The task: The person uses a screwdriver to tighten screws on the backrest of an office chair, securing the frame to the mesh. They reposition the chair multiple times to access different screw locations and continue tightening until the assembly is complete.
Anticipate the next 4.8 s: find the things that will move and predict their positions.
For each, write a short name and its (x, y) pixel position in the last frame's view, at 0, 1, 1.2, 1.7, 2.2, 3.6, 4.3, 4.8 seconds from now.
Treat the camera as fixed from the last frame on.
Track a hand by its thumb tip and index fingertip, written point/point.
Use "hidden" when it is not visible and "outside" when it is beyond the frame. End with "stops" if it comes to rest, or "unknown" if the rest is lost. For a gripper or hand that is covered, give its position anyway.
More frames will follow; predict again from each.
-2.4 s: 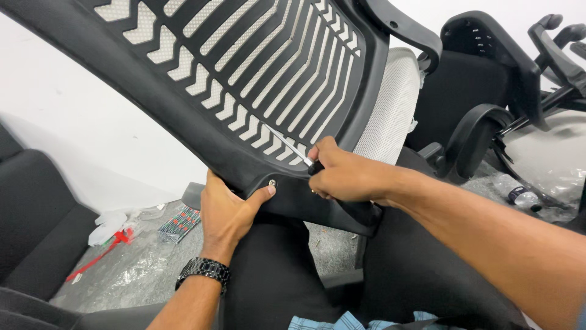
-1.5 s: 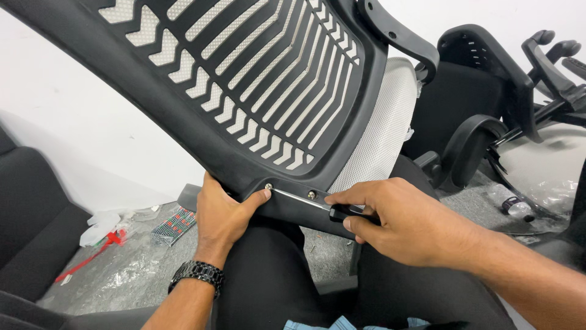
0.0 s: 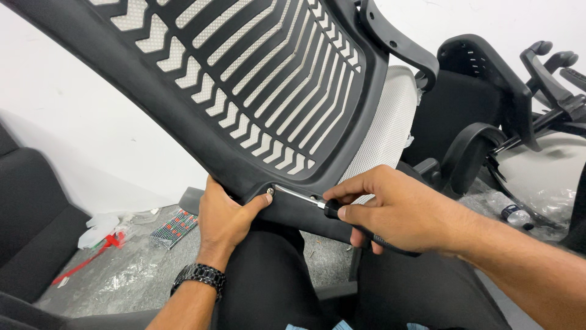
black-handled screwdriver: (333, 209) (332, 208) (332, 205) (331, 200) (334, 190) (332, 195) (330, 193) (330, 198)
right hand: (336, 214)/(324, 208) (343, 228)/(328, 211) (351, 222)/(328, 195) (358, 215)/(329, 187) (354, 201)/(346, 182) (353, 212)/(350, 181) (357, 212)/(350, 179) (349, 210)/(354, 181)

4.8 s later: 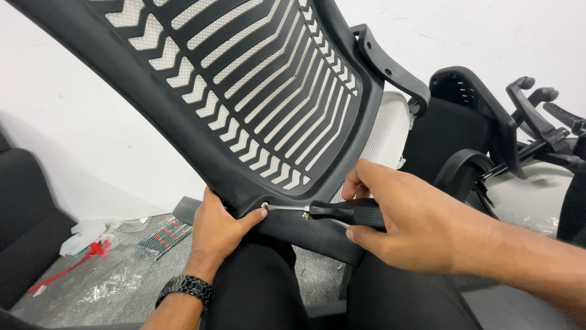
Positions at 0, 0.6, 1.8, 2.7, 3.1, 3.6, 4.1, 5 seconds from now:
right hand: (344, 223)/(349, 196) (352, 239)/(346, 215) (345, 221)/(345, 188) (350, 225)/(351, 208) (351, 244)/(351, 227) (344, 222)/(344, 207) (345, 227)/(344, 221) (345, 221)/(344, 195)

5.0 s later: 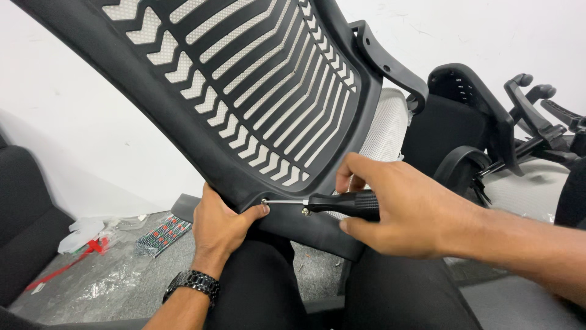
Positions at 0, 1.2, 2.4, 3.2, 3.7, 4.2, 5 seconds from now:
black-handled screwdriver: (323, 203) (328, 204) (316, 212) (313, 204) (321, 193) (312, 209) (318, 207)
right hand: (344, 217)/(344, 191) (353, 217)/(349, 202) (346, 239)/(319, 210) (338, 225)/(325, 202) (341, 195)/(335, 187) (330, 214)/(322, 212) (335, 216)/(326, 202)

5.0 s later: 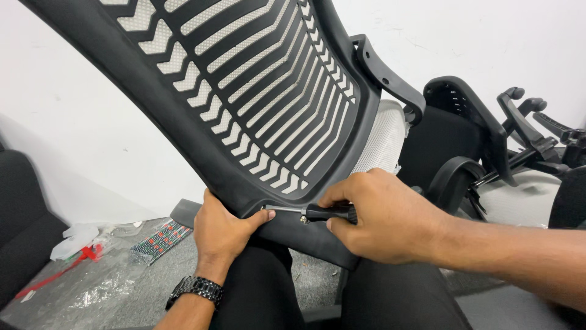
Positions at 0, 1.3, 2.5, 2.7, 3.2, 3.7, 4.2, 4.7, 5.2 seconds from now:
black-handled screwdriver: (317, 213) (320, 206) (311, 201) (313, 191) (313, 205) (321, 201) (323, 199) (320, 190) (313, 210)
right hand: (334, 222)/(325, 208) (346, 218)/(332, 194) (342, 209)/(310, 197) (330, 189)/(318, 183) (340, 215)/(320, 197) (355, 220)/(344, 189) (339, 208)/(344, 184) (330, 181)/(335, 178) (334, 228)/(314, 205)

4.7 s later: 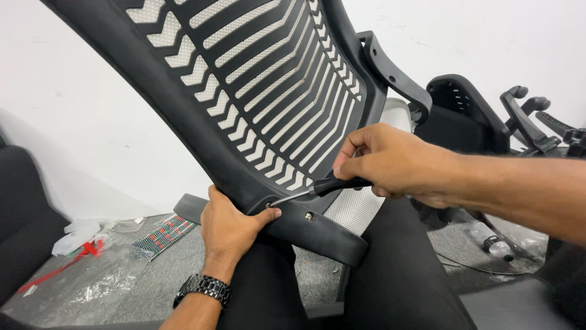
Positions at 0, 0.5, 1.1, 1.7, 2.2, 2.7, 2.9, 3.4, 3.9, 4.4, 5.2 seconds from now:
black and grey mesh office chair: (277, 116) (277, 113) (278, 113) (278, 114) (277, 112) (279, 111) (276, 111) (285, 137) (331, 151) (303, 149) (294, 159)
black-handled screwdriver: (325, 186) (318, 205) (316, 196) (324, 200) (318, 211) (329, 205) (353, 204) (467, 96) (496, 143) (440, 148) (416, 147)
small metal screw: (268, 205) (268, 202) (270, 202) (271, 201) (270, 202) (271, 201) (255, 200) (202, 194) (212, 143) (187, 137) (175, 133)
left hand: (278, 211)/(228, 190) (277, 209)/(231, 189) (277, 207)/(232, 188) (278, 208)/(231, 188) (278, 209)/(231, 191) (277, 208)/(231, 185) (263, 207)/(227, 173) (208, 202)/(199, 162) (207, 154)/(213, 109) (187, 141)/(190, 91) outside
right hand: (335, 176)/(340, 174) (339, 223)/(319, 200) (352, 210)/(333, 192) (342, 213)/(330, 192) (328, 215)/(318, 206) (341, 206)/(335, 205) (379, 216)/(362, 206) (441, 78)/(446, 83) (469, 114)/(470, 98) (417, 125)/(420, 109) (391, 120)/(385, 117)

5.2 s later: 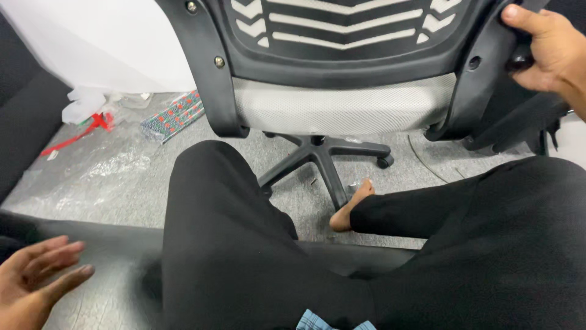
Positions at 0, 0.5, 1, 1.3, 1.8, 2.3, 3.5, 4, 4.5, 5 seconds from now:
black and grey mesh office chair: (339, 64) (317, 72) (322, 66) (312, 60) (312, 50) (315, 54) (289, 87) (293, 69) (287, 91) (385, 102)
black-handled screwdriver: (520, 60) (465, 66) (468, 71) (463, 76) (473, 91) (463, 89) hidden hidden (503, 40) (558, 171)
small metal screw: (191, 6) (189, 1) outside outside outside outside hidden hidden hidden hidden
small metal screw: hidden hidden outside (95, 237) (405, 101) (424, 128) hidden hidden hidden hidden
left hand: (85, 270)/(63, 242) outside outside (86, 248)/(85, 249) (403, 106)/(398, 103) (420, 125)/(405, 117) (255, 111)/(255, 107) (205, 19)/(196, 21) (209, 48)/(198, 47) (310, 65)/(292, 63)
right hand: (498, 12)/(486, 9) (445, 22)/(429, 23) (449, 33)/(450, 37) (445, 41)/(447, 51) (444, 77)/(454, 87) (438, 117)/(429, 112) unknown

